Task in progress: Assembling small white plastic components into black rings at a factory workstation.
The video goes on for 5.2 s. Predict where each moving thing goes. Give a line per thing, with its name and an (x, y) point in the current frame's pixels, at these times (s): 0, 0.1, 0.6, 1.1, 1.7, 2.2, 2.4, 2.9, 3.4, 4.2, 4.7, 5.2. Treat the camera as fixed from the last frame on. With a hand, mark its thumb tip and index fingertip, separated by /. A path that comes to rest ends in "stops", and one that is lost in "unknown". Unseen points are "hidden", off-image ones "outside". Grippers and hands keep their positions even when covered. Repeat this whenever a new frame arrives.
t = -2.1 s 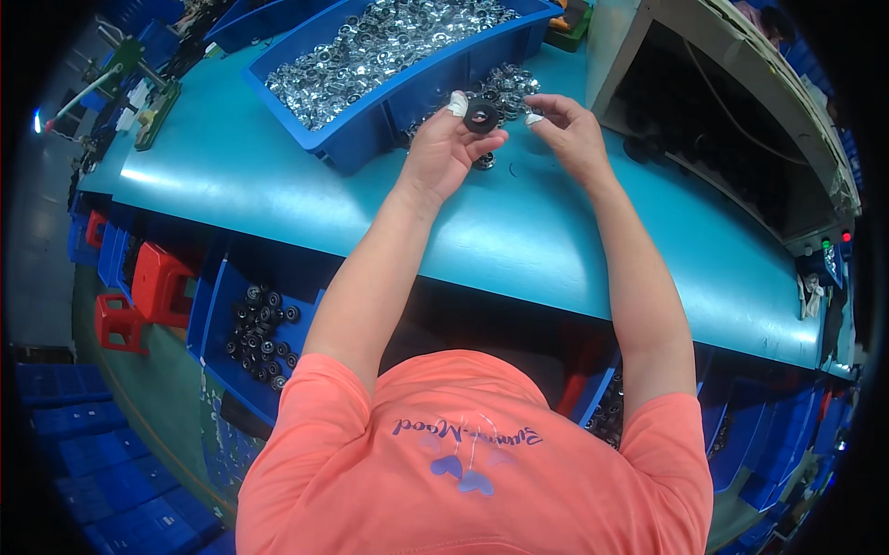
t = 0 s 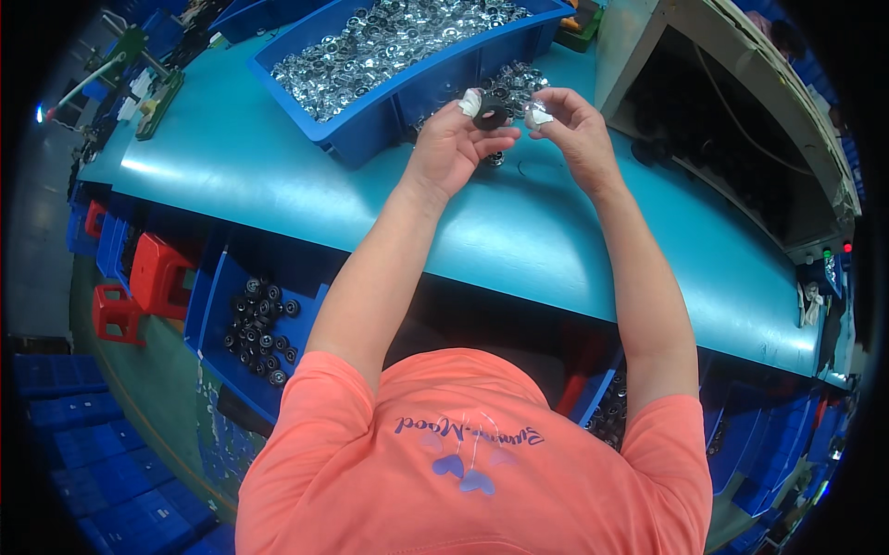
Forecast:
black rubber ring: (489, 114) (490, 115) (487, 114) (491, 118) (498, 119) (488, 113) (487, 115) (485, 118) (508, 116) (515, 131) (506, 115) (509, 129)
shiny silver wheel hub: (533, 108) (529, 109) (528, 111) (505, 119) (505, 122) (489, 115) (488, 116) (484, 118) (510, 117) (507, 116) (506, 115) hidden
left hand: (472, 96)/(496, 102) (465, 92)/(494, 106) (462, 95)/(488, 108) (472, 102)/(493, 104) (505, 112)/(513, 105) (497, 115)/(499, 102) (496, 115)/(498, 99) (487, 113)/(497, 104) (507, 137)/(508, 93) (507, 150)/(517, 110) (517, 137)/(509, 97) (505, 147)/(517, 111)
right hand: (534, 124)/(532, 99) (532, 123)/(530, 101) (530, 125)/(528, 99) (506, 136)/(504, 105) (508, 136)/(507, 101) (507, 135)/(498, 116) (504, 137)/(498, 116) (499, 135)/(495, 110) (520, 127)/(513, 106) (515, 135)/(511, 120) (524, 117)/(513, 109) (512, 127)/(511, 117)

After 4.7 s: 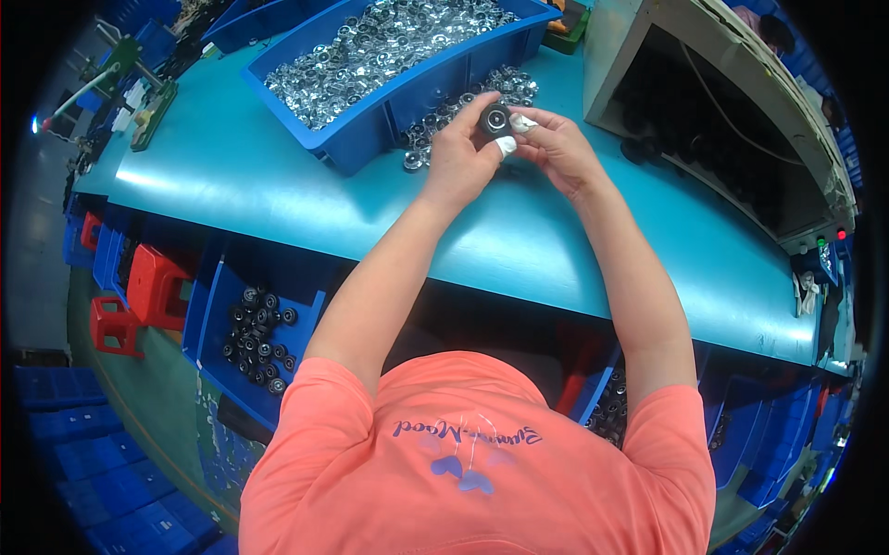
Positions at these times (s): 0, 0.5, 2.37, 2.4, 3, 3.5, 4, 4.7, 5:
left hand: (507, 141)/(498, 101) (496, 151)/(507, 115) (476, 109)/(511, 107) (475, 108)/(511, 107) (469, 111)/(501, 105) (457, 102)/(488, 116) (454, 100)/(484, 115) (455, 103)/(476, 110) (458, 103)/(476, 107)
right hand: (514, 120)/(503, 113) (502, 131)/(501, 121) (533, 123)/(527, 94) (531, 126)/(524, 96) (520, 140)/(518, 123) (511, 137)/(507, 119) (520, 138)/(513, 121) (512, 131)/(512, 101) (503, 135)/(504, 106)

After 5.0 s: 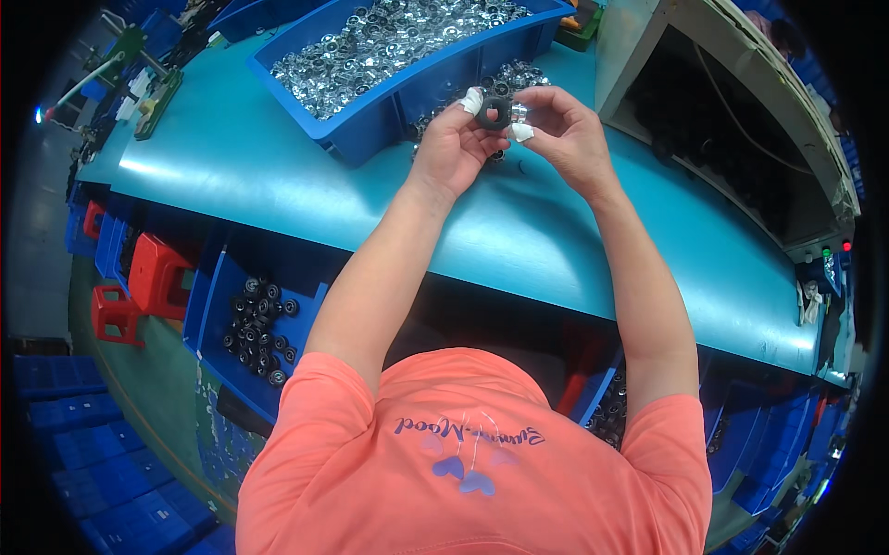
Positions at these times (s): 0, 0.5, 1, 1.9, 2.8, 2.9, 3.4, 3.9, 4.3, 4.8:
black rubber ring: (493, 114) (504, 119) (496, 114) (493, 113) (496, 109) (490, 113) (513, 116) stops
shiny silver wheel hub: (520, 112) (511, 119) (496, 117) (494, 114) (506, 116) (507, 117) (514, 118) (510, 113) (517, 123) (510, 117)
left hand: (469, 96)/(487, 101) (504, 109)/(515, 101) (499, 114)/(507, 106) (498, 113)/(505, 102) (495, 115)/(505, 102) (490, 114)/(497, 99) (517, 139)/(519, 95) (524, 136)/(515, 97) (516, 140)/(519, 103) (512, 135)/(509, 96)
right hand: (515, 131)/(517, 101) (520, 131)/(519, 109) (516, 131)/(506, 111) (514, 134)/(503, 108) (516, 125)/(507, 103) (509, 133)/(500, 111) (520, 131)/(513, 105) stops

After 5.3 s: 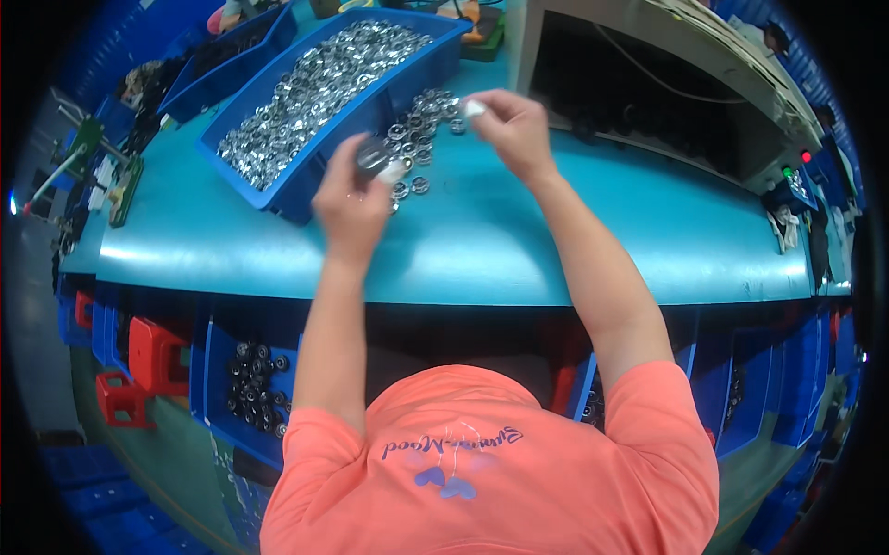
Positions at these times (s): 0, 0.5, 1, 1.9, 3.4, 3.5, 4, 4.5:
shiny silver wheel hub: hidden hidden hidden (455, 132) (441, 127) (440, 128) (425, 140) (440, 127)
left hand: (384, 174)/(364, 144) (228, 352)/(208, 330) (433, 164)/(439, 148) (390, 141)/(419, 127) (380, 141)/(408, 125) stops
right hand: (475, 112)/(471, 107) (544, 119)/(551, 90) (554, 89)/(559, 79) (459, 148)/(454, 126) (448, 142)/(438, 118) (446, 144)/(437, 120) (430, 154)/(427, 130) (445, 138)/(438, 121)

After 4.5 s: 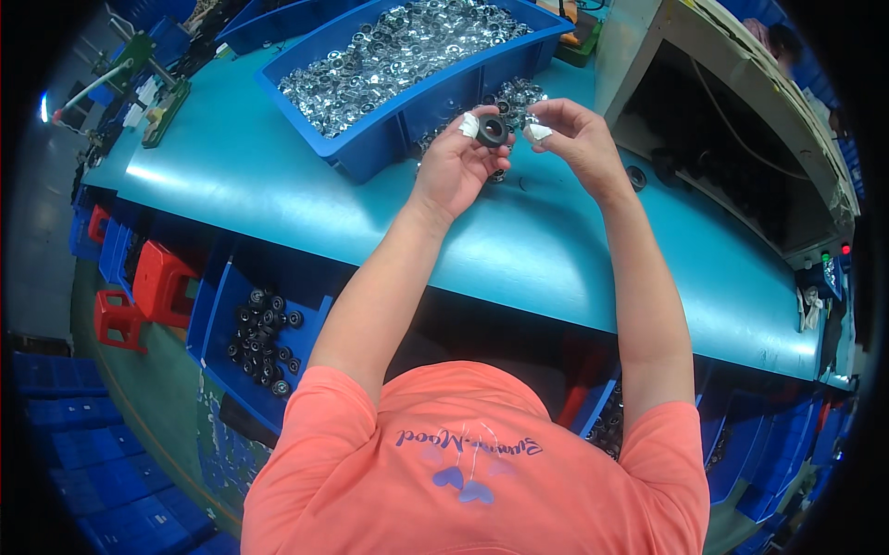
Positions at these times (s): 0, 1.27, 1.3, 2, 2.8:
left hand: (465, 117)/(493, 113) (446, 108)/(482, 122) (446, 108)/(482, 122) (455, 108)/(484, 125) (512, 149)/(499, 118)

